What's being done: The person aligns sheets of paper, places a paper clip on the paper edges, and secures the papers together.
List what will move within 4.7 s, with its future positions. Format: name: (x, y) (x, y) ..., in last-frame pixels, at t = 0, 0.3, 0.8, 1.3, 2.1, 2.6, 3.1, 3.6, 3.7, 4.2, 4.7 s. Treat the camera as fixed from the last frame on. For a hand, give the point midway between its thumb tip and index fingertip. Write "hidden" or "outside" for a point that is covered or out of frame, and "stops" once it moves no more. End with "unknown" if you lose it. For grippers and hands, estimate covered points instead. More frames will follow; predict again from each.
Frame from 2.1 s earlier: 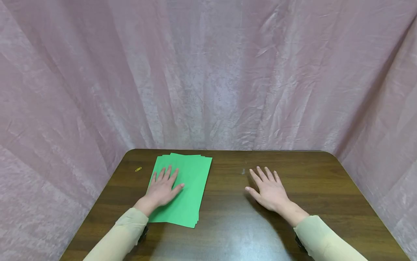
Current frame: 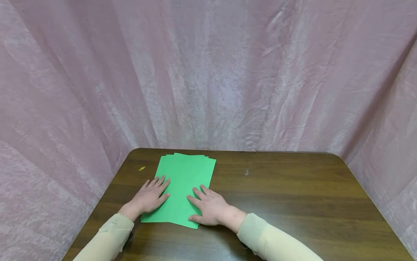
stack of green paper sheets: (181, 187) (183, 188) (188, 189) (197, 190) (211, 191) (219, 192) (229, 193) (236, 193) (238, 193) (245, 195) (246, 195)
left hand: (168, 186) (171, 187) (175, 188) (185, 188) (198, 189) (206, 190) (214, 191) (222, 191) (224, 191) (230, 193) (231, 186)
right hand: (186, 206) (190, 207) (195, 208) (205, 209) (219, 211) (229, 212) (239, 213) (247, 214) (249, 214) (256, 216) (258, 210)

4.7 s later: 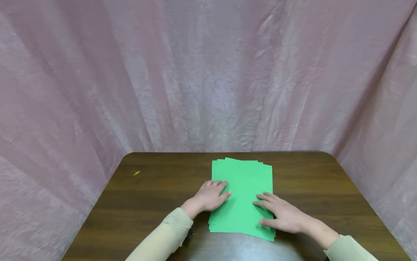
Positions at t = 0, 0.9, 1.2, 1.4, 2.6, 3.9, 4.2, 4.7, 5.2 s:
stack of green paper sheets: (242, 196) (242, 196) (242, 196) (242, 196) hidden (239, 191) (238, 190) (235, 193) (234, 194)
left hand: (227, 187) (200, 186) (201, 189) (201, 189) unknown
right hand: (254, 210) (283, 191) stops

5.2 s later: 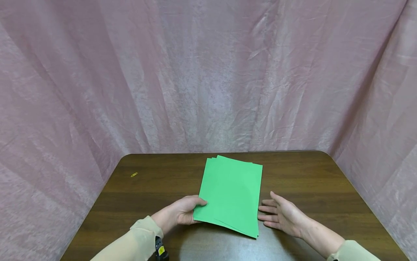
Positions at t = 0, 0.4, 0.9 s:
right hand: (264, 197) (259, 198) (253, 196)

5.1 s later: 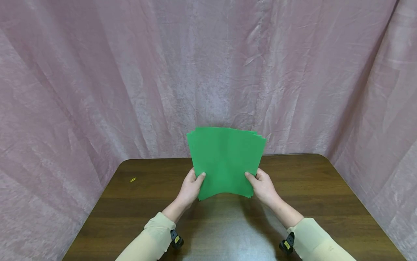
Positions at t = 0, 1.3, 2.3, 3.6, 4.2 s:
left hand: (202, 169) (199, 165) (200, 155) (203, 158) (203, 158)
right hand: (243, 171) (241, 171) (241, 170) (245, 161) (246, 148)

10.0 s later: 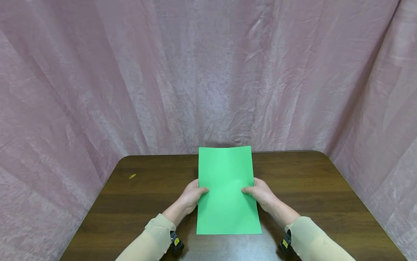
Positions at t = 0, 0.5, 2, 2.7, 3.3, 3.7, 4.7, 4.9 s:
left hand: (205, 183) (206, 184) (206, 185) (203, 181) (204, 181) (202, 181) (174, 179) (165, 179)

